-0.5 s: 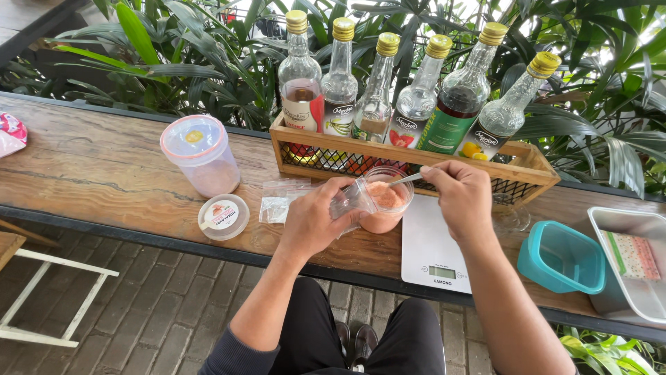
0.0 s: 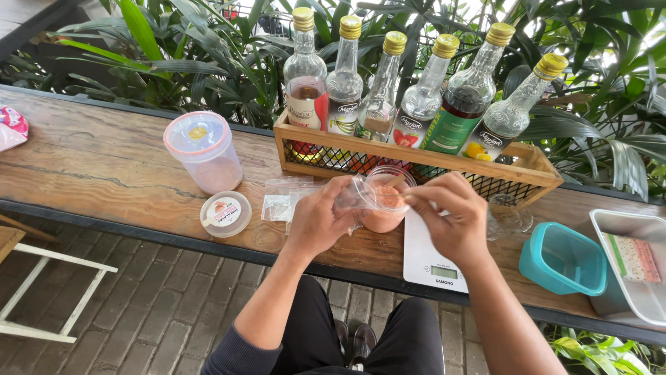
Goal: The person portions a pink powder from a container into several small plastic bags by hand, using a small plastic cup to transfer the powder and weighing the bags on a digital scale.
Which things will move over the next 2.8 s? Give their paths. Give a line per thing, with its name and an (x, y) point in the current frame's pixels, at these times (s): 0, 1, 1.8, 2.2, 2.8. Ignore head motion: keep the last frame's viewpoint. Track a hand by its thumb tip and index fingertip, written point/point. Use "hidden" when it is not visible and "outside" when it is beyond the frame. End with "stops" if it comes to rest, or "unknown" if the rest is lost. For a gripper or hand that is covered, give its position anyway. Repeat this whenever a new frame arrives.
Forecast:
small metal spoon: (400, 199) (418, 184) (402, 180) (385, 203) (404, 188)
right hand: (403, 196)/(406, 194) (440, 177)/(438, 182) (419, 167)/(418, 174) (397, 200)/(397, 199) (412, 177)/(419, 185)

